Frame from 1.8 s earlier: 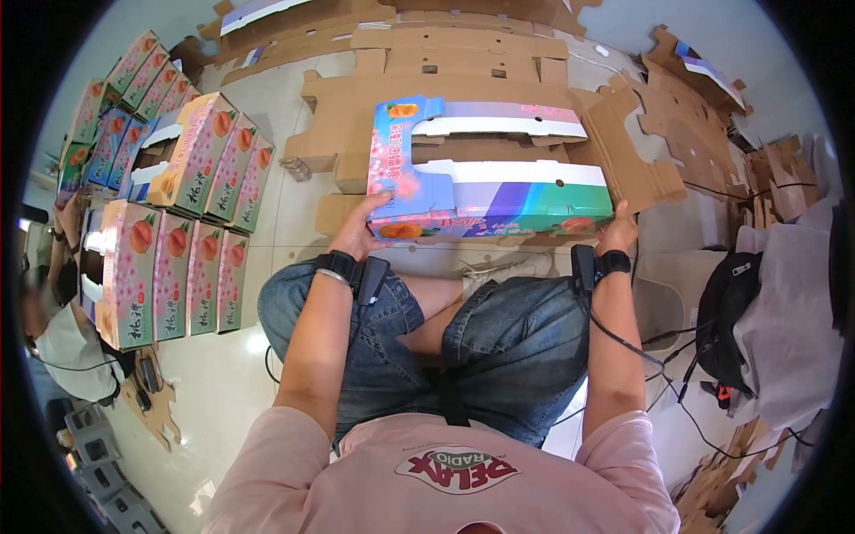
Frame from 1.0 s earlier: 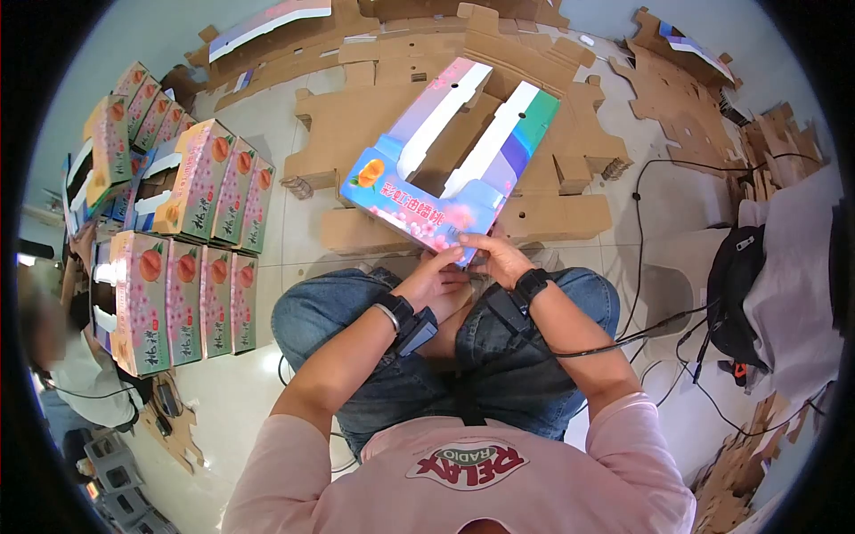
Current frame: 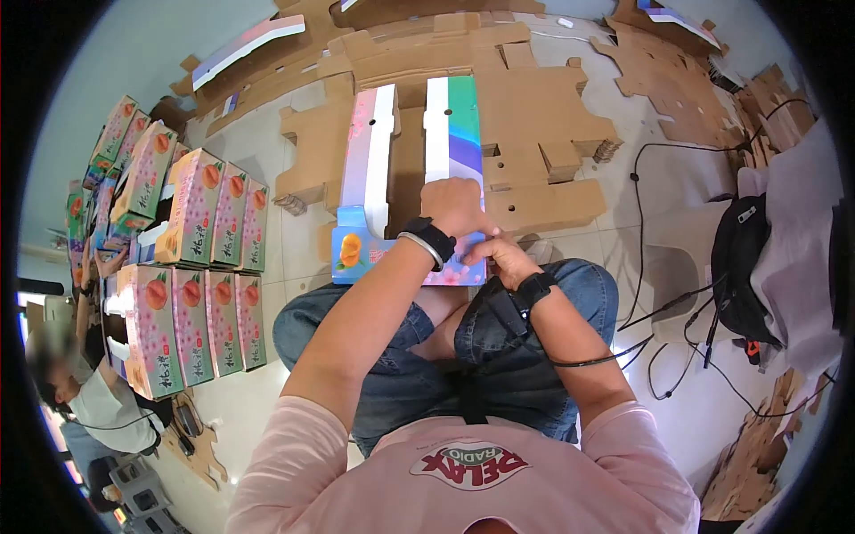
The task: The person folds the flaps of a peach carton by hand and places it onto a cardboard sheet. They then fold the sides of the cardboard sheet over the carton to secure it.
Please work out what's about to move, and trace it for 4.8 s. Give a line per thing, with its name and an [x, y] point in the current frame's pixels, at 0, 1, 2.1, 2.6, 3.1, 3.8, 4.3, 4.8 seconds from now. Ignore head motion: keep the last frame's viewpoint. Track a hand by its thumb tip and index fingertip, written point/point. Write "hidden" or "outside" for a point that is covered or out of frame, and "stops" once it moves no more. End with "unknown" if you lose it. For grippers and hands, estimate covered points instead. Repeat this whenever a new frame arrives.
printed peach carton: [414, 174] [409, 175] [415, 162] [408, 157] [411, 161] [396, 146] [391, 127] [395, 172]
left hand: [489, 234]/[467, 203] [463, 219]/[457, 187] [405, 232]/[409, 216] [405, 241]/[405, 225] [406, 245]/[404, 226] [379, 221]/[386, 201] [401, 235]/[390, 199] [357, 201]/[375, 200]
right hand: [470, 258]/[463, 234] [469, 255]/[465, 225] [449, 192]/[458, 162] [381, 217]/[396, 191] [388, 213]/[395, 205] [436, 272]/[452, 257] [439, 215]/[444, 199] [499, 198]/[488, 192]

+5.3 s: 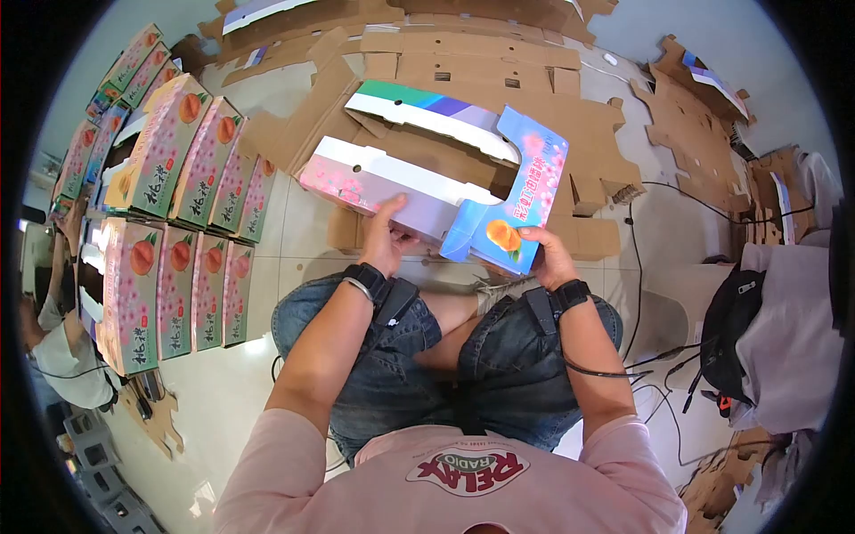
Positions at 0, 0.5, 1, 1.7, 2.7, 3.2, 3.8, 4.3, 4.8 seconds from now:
printed peach carton: [434, 174] [414, 166] [413, 172] [405, 165] [411, 150] [452, 178] [464, 178] [457, 163] [478, 123]
left hand: [400, 198]/[402, 199] [389, 197]/[382, 200] [381, 196]/[378, 198] [362, 194]/[365, 193] [346, 195]/[359, 178] [380, 196]/[391, 187] [391, 193]/[394, 190] [382, 191]/[385, 183] [394, 159]/[398, 148]
right hand: [524, 229]/[515, 223] [499, 235]/[525, 204] [565, 235]/[536, 236] [550, 260]/[534, 257] [559, 134]/[562, 66] [587, 167]/[604, 142] [600, 198]/[608, 190] [528, 333]/[495, 287] [545, 328]/[543, 278]

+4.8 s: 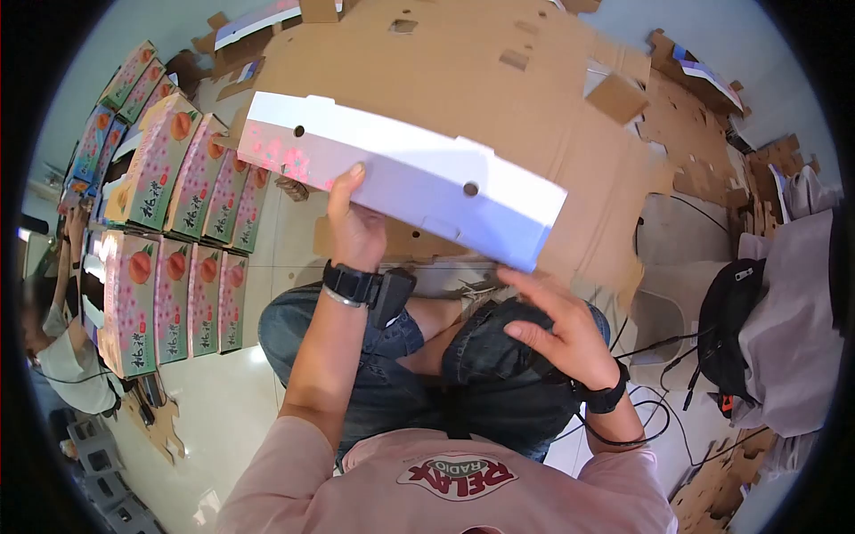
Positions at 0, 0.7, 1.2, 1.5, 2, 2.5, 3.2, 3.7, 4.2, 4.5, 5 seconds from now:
printed peach carton: [448, 127] [448, 146] [450, 151] [451, 135] stops
printed peach carton: [150, 163] [150, 163] [150, 163] [150, 163] [150, 163] [150, 163] [150, 163] [150, 163] [152, 162] [159, 104] [350, 88]
left hand: [357, 168]/[365, 157] [354, 188]/[361, 201] [361, 208]/[344, 191] [338, 201]/[313, 173] [364, 198]/[331, 173] [394, 217]/[353, 185] [388, 211]/[342, 177] [176, 144]/[147, 117] [163, 173]/[146, 140] [182, 147]/[173, 99] [341, 141]/[342, 97]
right hand: [510, 330]/[508, 279] [569, 195]/[567, 204] [571, 219]/[575, 218] [598, 207]/[618, 202] [574, 202]/[604, 195] [528, 224]/[565, 204] [499, 250]/[544, 210] stops

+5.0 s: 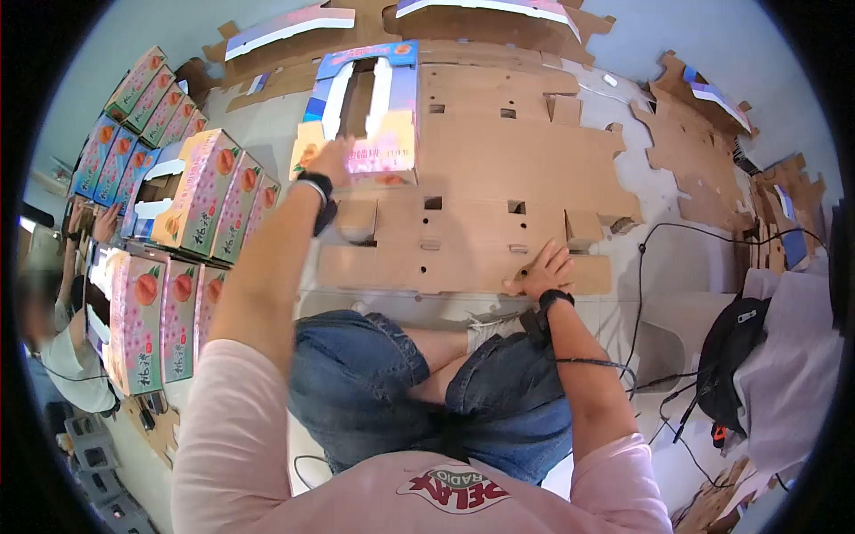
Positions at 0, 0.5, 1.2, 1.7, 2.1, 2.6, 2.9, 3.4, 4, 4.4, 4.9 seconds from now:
printed peach carton: [361, 113] [388, 108] [538, 127] [479, 179] [458, 182] [454, 209] [468, 221] [456, 227] [446, 230] [443, 231] [454, 222]
left hand: [351, 169]/[353, 124] [383, 164]/[388, 131] [524, 188]/[534, 153] [464, 272]/[458, 214] [437, 258]/[416, 214] [405, 263]/[379, 222] [416, 278]/[399, 233] [497, 272]/[500, 229] [521, 288]/[504, 263] [518, 285]/[514, 256] [395, 268]/[401, 262]
right hand: [504, 288]/[556, 244] [501, 286]/[556, 241] [504, 285]/[556, 239] [506, 284]/[552, 239] [556, 233]/[546, 235] [535, 270]/[523, 270] [526, 300]/[518, 292] [509, 308]/[505, 294] [494, 323]/[487, 307] [492, 323]/[484, 306] [524, 287]/[513, 283]

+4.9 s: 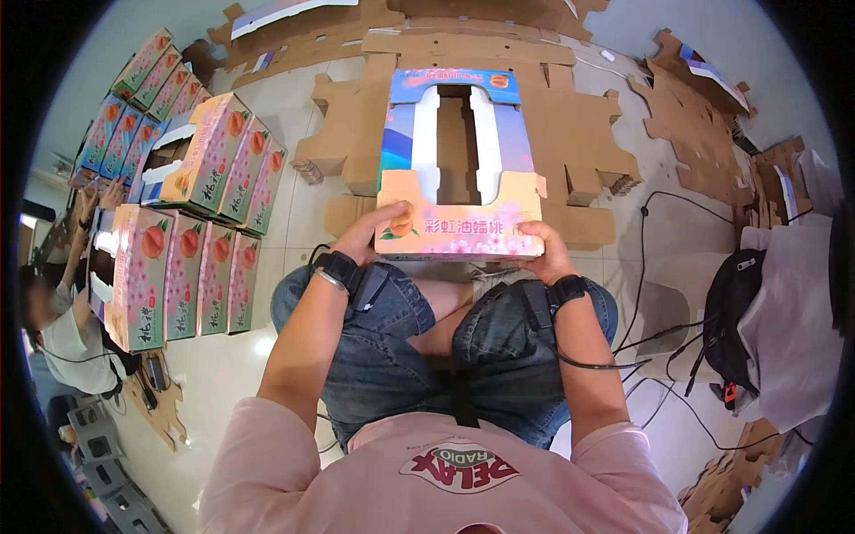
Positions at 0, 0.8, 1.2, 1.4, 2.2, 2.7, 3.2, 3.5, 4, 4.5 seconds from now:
printed peach carton: [458, 160] [471, 160] [472, 159] [473, 159] [471, 164] [468, 161] [472, 148] [453, 154] [444, 163] [429, 158]
left hand: [402, 205]/[407, 203] [440, 232]/[440, 209] [441, 239]/[439, 211] [441, 239]/[437, 214] [440, 241]/[439, 214] [442, 236]/[444, 217] [434, 228]/[417, 203] [377, 180]/[380, 176] [368, 178]/[378, 185] [370, 186]/[371, 188]
right hand: [527, 224]/[516, 224] [454, 213]/[467, 181] [415, 212]/[438, 197] [417, 210]/[433, 200] [421, 223]/[432, 192] [462, 278]/[468, 267] [511, 231]/[500, 223] [554, 216]/[539, 206] [547, 215]/[532, 208] [507, 232]/[549, 182]

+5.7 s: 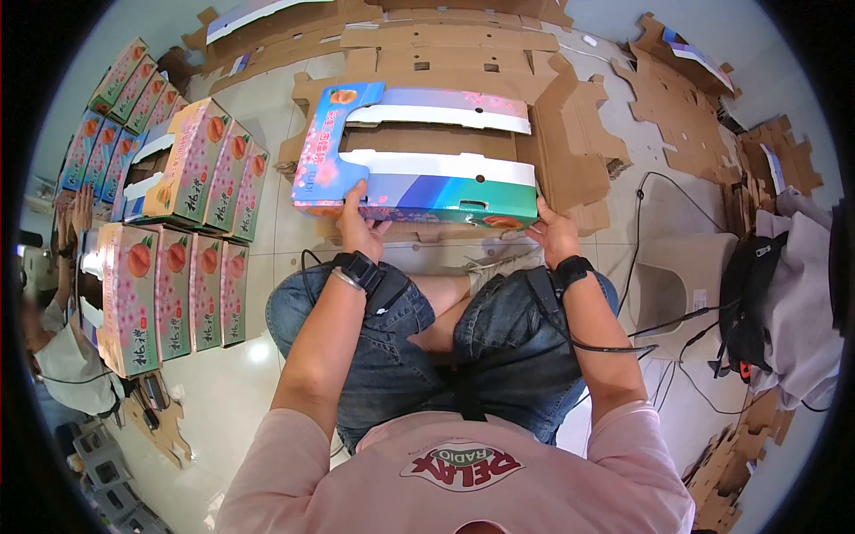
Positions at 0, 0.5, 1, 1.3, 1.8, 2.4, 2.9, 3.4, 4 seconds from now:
printed peach carton: [421, 154] [421, 152] [420, 153] [420, 151] [419, 152] [437, 151] [473, 136] [478, 142] [453, 141]
left hand: [362, 185]/[362, 189] [360, 183]/[360, 186] [358, 184]/[359, 187] [357, 183]/[358, 187] [361, 186]/[363, 191] [395, 197]/[396, 199] [437, 213]/[435, 206] [345, 154]/[372, 149] [373, 174]/[386, 174]
right hand: [539, 197]/[539, 199] [549, 200]/[547, 203] [554, 202]/[549, 206] [555, 200]/[548, 205] [538, 192]/[521, 209] [507, 186]/[498, 197] [526, 171]/[517, 178] [586, 156]/[569, 151] [509, 190]/[491, 190]

